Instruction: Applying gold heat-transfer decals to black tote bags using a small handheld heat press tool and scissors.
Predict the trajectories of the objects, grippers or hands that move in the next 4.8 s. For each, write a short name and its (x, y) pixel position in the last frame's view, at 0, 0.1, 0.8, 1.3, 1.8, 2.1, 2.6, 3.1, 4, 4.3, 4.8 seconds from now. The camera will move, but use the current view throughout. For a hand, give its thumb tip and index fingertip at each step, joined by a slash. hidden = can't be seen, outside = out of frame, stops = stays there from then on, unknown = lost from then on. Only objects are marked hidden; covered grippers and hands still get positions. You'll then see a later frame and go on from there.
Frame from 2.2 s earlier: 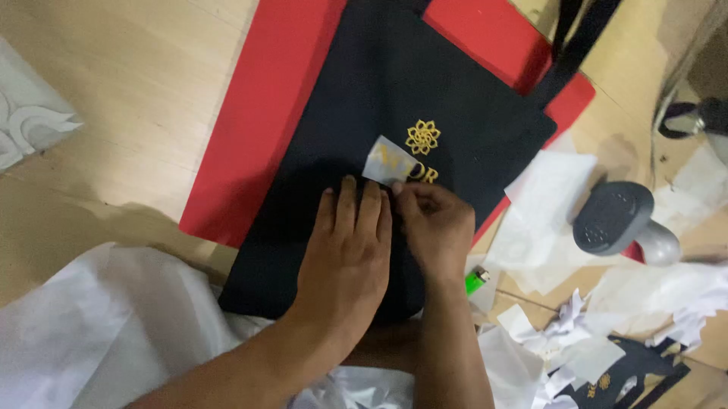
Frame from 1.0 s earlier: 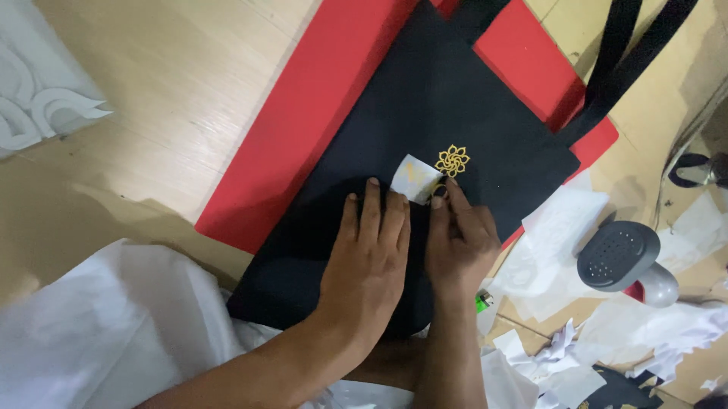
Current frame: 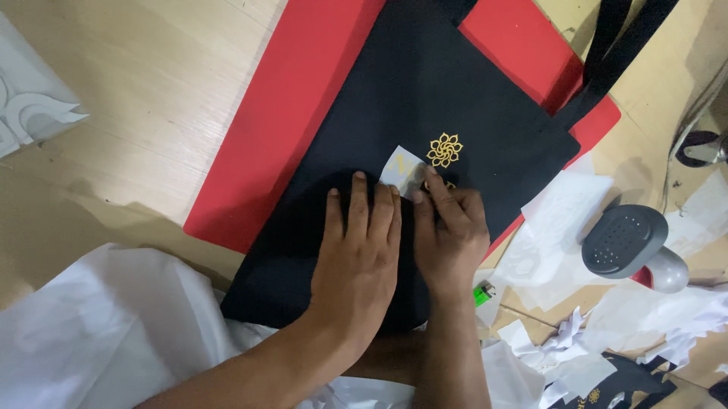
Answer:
small translucent transfer film: (403, 170) (404, 170) (404, 171) (412, 173) (412, 170) (412, 169) (407, 171) (388, 173) (416, 175) (404, 177) (376, 175)
gray and red mini heat press: (661, 269) (661, 269) (661, 269) (661, 269) (661, 269) (661, 269) (661, 269) (658, 263) outside (635, 272) (400, 150)
right hand: (419, 192)/(430, 170) (419, 192)/(431, 168) (418, 191)/(430, 168) (452, 192)/(463, 179) (415, 198)/(429, 169) (415, 199)/(429, 169) (666, 297)/(708, 286) (674, 244)/outside outside outside/(710, 293) (460, 122)/(466, 154)

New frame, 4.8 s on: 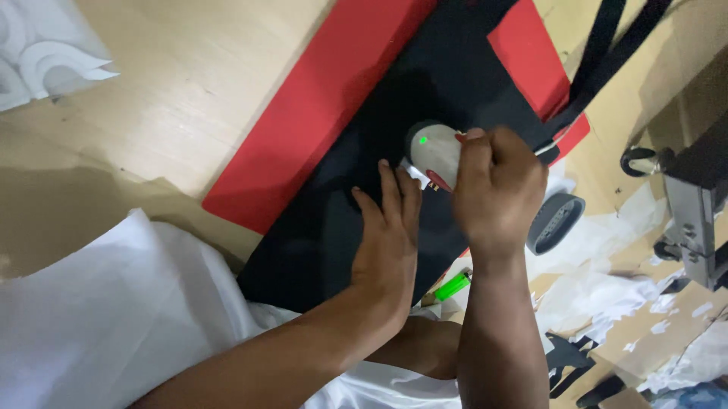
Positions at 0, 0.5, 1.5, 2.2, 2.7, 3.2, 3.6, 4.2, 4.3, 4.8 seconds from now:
gray and red mini heat press: (438, 153) (432, 151) (440, 158) (439, 153) (541, 193) (443, 176) (440, 176) (445, 177) (445, 175) (451, 185)
left hand: (391, 252)/(407, 184) (384, 254)/(398, 187) (383, 254)/(399, 190) (377, 260)/(396, 194) (377, 264)/(392, 197) (400, 278)/(396, 220) (395, 261)/(392, 211) (381, 244)/(385, 196) (379, 244)/(383, 199) (407, 230)/(399, 184)
right hand: (478, 133)/(477, 162) (483, 127)/(479, 160) (479, 124)/(474, 153) (476, 119)/(474, 150) (588, 169)/(577, 185) (483, 153)/(470, 166) (483, 154)/(467, 165) (482, 151)/(470, 163) (482, 148)/(470, 165) (486, 165)/(475, 171)

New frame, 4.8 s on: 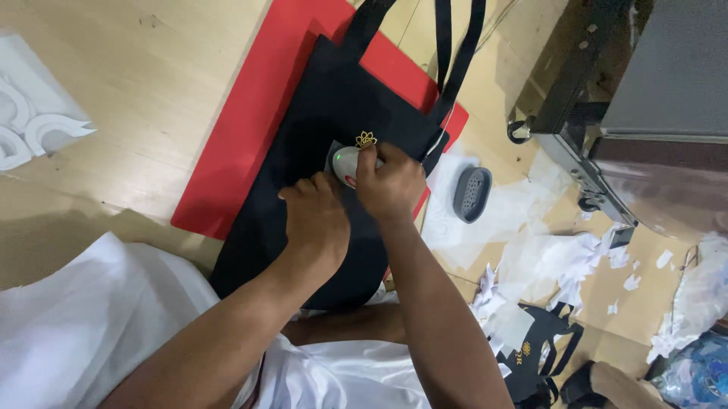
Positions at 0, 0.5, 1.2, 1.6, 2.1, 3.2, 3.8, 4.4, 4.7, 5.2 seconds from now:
small translucent transfer film: (333, 155) (333, 155) (333, 155) (333, 155) (333, 155) (341, 149) (343, 144) (360, 152) (362, 151) (342, 152)
gray and red mini heat press: (349, 166) (350, 167) (500, 182) (501, 195) (508, 183) stops
left hand: (337, 217)/(318, 182) (327, 237)/(320, 192) (334, 228)/(322, 176) (303, 204)/(290, 164) (304, 205)/(294, 185) (303, 233)/(290, 191) (302, 233)/(289, 191) (304, 222)/(288, 191) (311, 221)/(287, 185) (318, 224)/(286, 187)
right hand: (369, 143)/(370, 153) (368, 149)/(370, 160) (538, 162)/(523, 170) (532, 169)/(548, 177) (317, 192)/(343, 144) (331, 167)/(336, 159) (345, 156)/(345, 153) (380, 158)/(371, 157) (382, 162)/(371, 157) (339, 182)/(346, 167)

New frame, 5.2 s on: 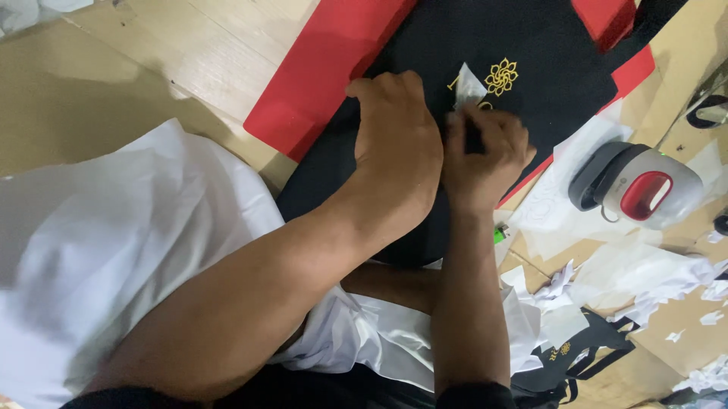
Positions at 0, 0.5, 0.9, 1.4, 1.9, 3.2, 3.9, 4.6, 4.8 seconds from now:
small translucent transfer film: (469, 87) (479, 148) (485, 186) stops
gray and red mini heat press: (652, 191) (652, 191) (666, 193) (540, 140) (471, 94) (467, 86) stops
left hand: (409, 171)/(388, 113) (435, 130)/(432, 85) (425, 240)/(444, 190) (410, 188)/(418, 124) (415, 181)/(410, 117) (413, 189)/(414, 139) (408, 192)/(414, 135) (412, 183)/(414, 134) (416, 186)/(415, 129)
right hand: (447, 126)/(468, 110) (629, 160)/(622, 162) (663, 202)/(702, 202) (594, 126)/(569, 138) (506, 66)/(502, 76) (504, 53)/(505, 68) (508, 51)/(509, 67) (509, 50)/(507, 71) (507, 49)/(505, 72)

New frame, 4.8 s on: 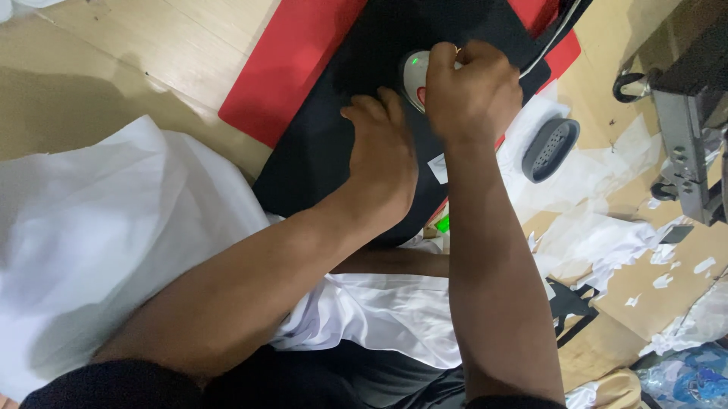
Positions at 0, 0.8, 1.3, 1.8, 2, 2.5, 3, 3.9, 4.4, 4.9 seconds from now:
gray and red mini heat press: (421, 80) (431, 89) (474, 67) (507, 85) (619, 189) (592, 204) (578, 175) (573, 175) stops
left hand: (386, 177)/(380, 125) (392, 168)/(382, 129) (384, 185)/(391, 122) (403, 157)/(410, 111) (395, 153)/(425, 93) (420, 142)/(417, 72) (406, 126)/(422, 76) (408, 154)/(421, 114) (412, 150)/(423, 119) (424, 157)/(420, 151)
right hand: (451, 49)/(452, 69) (457, 49)/(459, 72) (517, 30)/(512, 54) (544, 65)/(550, 62) (650, 212)/(660, 192) (633, 217)/(622, 217) (586, 176)/(589, 177) (575, 181)/(585, 184) (571, 184)/(584, 191) (571, 183)/(584, 191)

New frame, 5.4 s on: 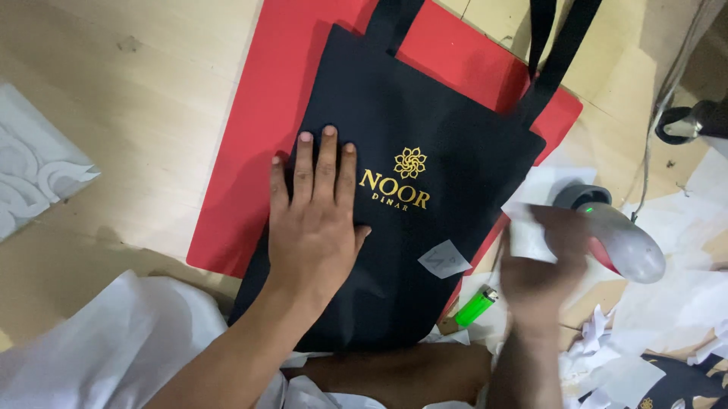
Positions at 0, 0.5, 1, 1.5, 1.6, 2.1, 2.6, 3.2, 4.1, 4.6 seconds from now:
left hand: (368, 229)/(349, 147) (368, 219)/(358, 143) (368, 217)/(359, 139) (358, 206)/(356, 143) (353, 200)/(356, 141) (351, 199)/(354, 139) (357, 211)/(360, 133) (359, 209)/(357, 134) (344, 199)/(347, 135) (333, 203)/(352, 132)
right hand: (503, 223)/(543, 231) (381, 215)/(391, 192) (380, 216)/(390, 187) (388, 207)/(405, 199) (389, 200)/(406, 183) (388, 200)/(397, 187) (368, 217)/(377, 209) (376, 223)/(379, 211) (386, 231)/(390, 222) (388, 228)/(392, 220)

